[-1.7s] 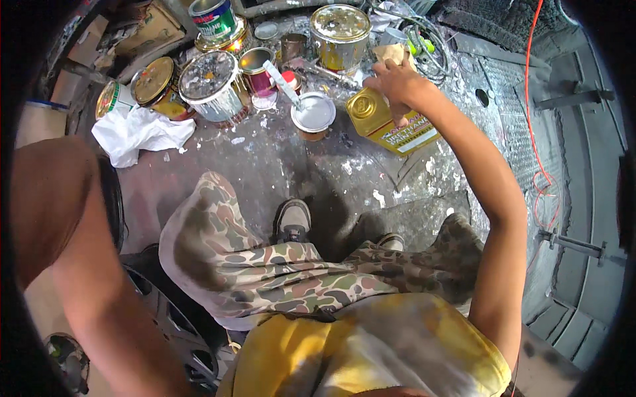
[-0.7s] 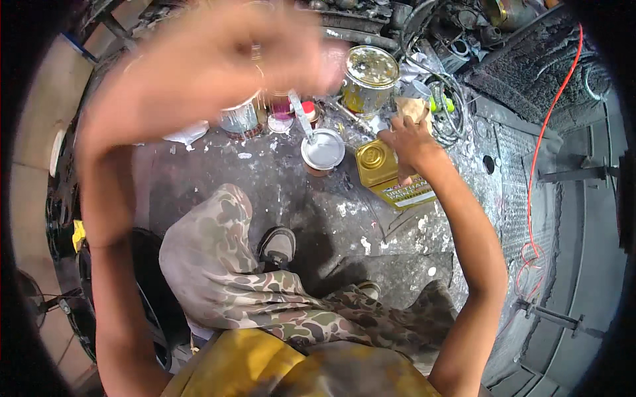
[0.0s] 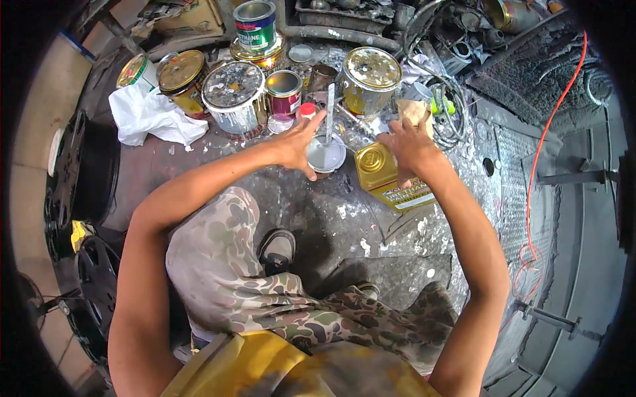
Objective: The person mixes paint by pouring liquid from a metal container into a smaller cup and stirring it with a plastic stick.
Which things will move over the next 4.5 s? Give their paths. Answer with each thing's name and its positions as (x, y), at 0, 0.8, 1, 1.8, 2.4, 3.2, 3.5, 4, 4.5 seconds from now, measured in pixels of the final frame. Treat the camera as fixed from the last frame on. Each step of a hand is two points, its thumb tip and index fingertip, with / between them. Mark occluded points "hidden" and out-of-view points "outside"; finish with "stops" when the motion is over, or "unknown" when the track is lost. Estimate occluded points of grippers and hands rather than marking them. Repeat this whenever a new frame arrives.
gold rectangular thinner can: (394, 178) (392, 178) (391, 177) (416, 182) (403, 167) (431, 166) (422, 156) (421, 146) (421, 148)
small orange can of light grey paint: (326, 156) (329, 159) (330, 158) (364, 169) (332, 139) (308, 154) (310, 154) (311, 154) (351, 148)
flat grey stirring stick: (330, 114) (346, 117) (351, 118) (397, 116) (355, 80) (331, 107) (331, 107) (332, 108) (372, 105)
left hand: (313, 179)/(323, 111) (314, 178)/(337, 121) (324, 176)/(342, 118) (364, 178)/(385, 117) (330, 147)/(343, 82) (303, 170)/(319, 111) (303, 169)/(319, 110) (305, 168)/(320, 112) (344, 161)/(363, 108)
right hand: (409, 182)/(386, 142) (405, 182)/(383, 143) (405, 183)/(382, 143) (435, 202)/(425, 151) (417, 186)/(430, 135) (448, 177)/(463, 142) (438, 165)/(457, 134) (434, 154)/(454, 125) (424, 131)/(445, 106)

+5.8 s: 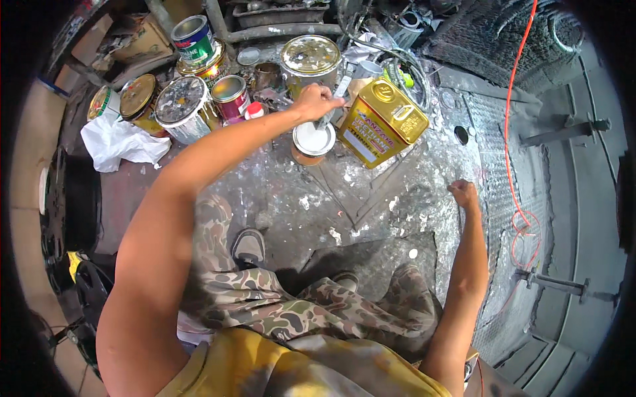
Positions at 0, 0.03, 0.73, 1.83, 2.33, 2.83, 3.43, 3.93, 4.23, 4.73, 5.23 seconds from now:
flat grey stirring stick: (335, 101) (337, 101) (324, 100) (316, 104) (321, 106) (320, 110) (322, 115) (322, 110) (320, 109) (314, 109) (300, 114)
left hand: (347, 108)/(331, 99) (346, 104)/(331, 99) (326, 109)/(315, 104) (321, 107)/(310, 107) (324, 111)/(314, 109) (324, 110)/(314, 109) (331, 110)/(320, 109) (327, 108)/(320, 106) (326, 109)/(323, 110) (322, 109)/(315, 111) (305, 115)/(299, 114)
right hand: (451, 189)/(456, 187) (449, 189)/(454, 187) (457, 188)/(450, 188) (452, 186)/(447, 188) (453, 185)/(448, 186) (452, 185)/(446, 187) (450, 182)/(444, 184) (449, 182)/(445, 184) (456, 174)/(455, 175) (570, 242)/(577, 226) (477, 253)/(487, 249)

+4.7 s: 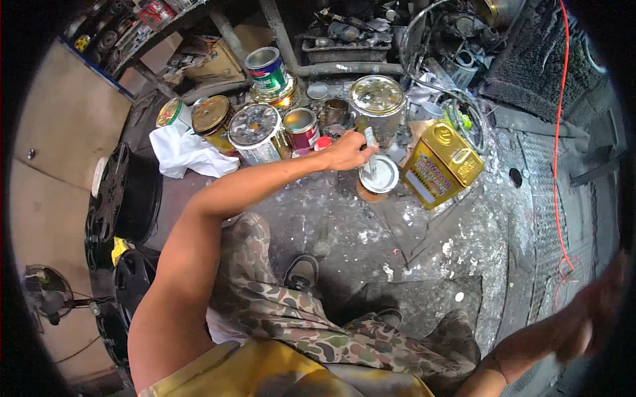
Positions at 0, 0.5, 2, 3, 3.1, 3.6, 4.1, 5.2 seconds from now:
flat grey stirring stick: (371, 149) (358, 152) (374, 154) (376, 151) stops
left hand: (378, 149)/(372, 151) (363, 154)/(357, 153) (379, 156)/(371, 155) (383, 150)/(377, 150) (387, 153)/(381, 149) (380, 151)/(379, 145) (382, 151)/(377, 145) (384, 152)/(378, 153)
right hand: (596, 267)/(602, 250) (510, 282)/(518, 277) (500, 152)/(494, 131) (502, 231)/(502, 233) (503, 230)/(504, 232) (502, 233)/(502, 235) stops

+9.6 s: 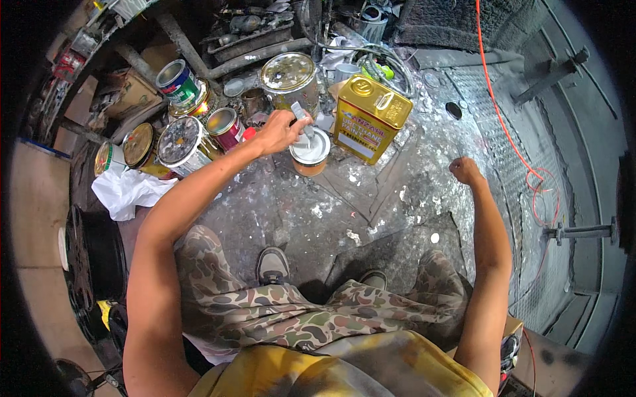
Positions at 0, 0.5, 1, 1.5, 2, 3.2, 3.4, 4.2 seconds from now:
flat grey stirring stick: (303, 122) (305, 123) (302, 120) (302, 119) (303, 119) (276, 106) (270, 105) (316, 128)
left hand: (309, 120)/(306, 125) (312, 120)/(310, 120) (309, 121)/(301, 122) (309, 118)/(297, 123) (306, 123)/(298, 120) (272, 98)/(274, 101) (265, 95)/(268, 98) (322, 128)/(310, 129)
right hand: (453, 167)/(452, 168) (452, 166)/(453, 166) (449, 164)/(449, 165) (449, 164)/(450, 166) (450, 166)/(451, 167) (448, 163)/(449, 165) (447, 161)/(447, 162) (428, 95)/(424, 90)

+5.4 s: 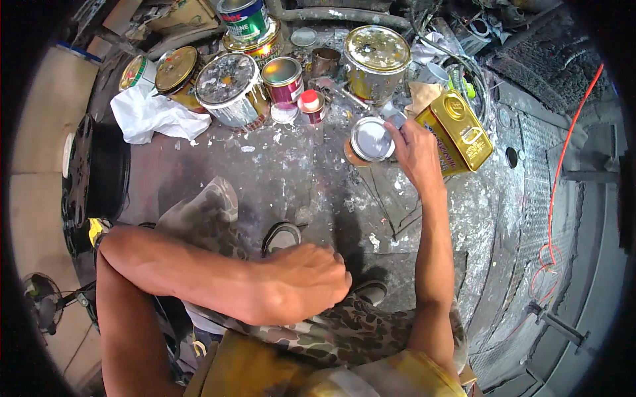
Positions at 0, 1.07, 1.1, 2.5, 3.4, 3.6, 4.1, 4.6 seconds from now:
flat grey stirring stick: (394, 124) (394, 125) (394, 124) (380, 113) (378, 115) (374, 108) (380, 113) (380, 122)
left hand: (314, 297)/(324, 279) (299, 302)/(305, 291) (299, 302)/(304, 291) (389, 114)/(384, 111) (386, 105)/(382, 109) (384, 106)/(378, 102) (387, 115)/(378, 113) (388, 114)/(381, 116)
right hand: (390, 127)/(402, 133) (391, 124)/(402, 130) (389, 124)/(400, 130) (417, 125)/(418, 122) (468, 119)/(468, 121) (468, 120)/(468, 121) (467, 123)/(467, 124) (461, 123)/(461, 126)

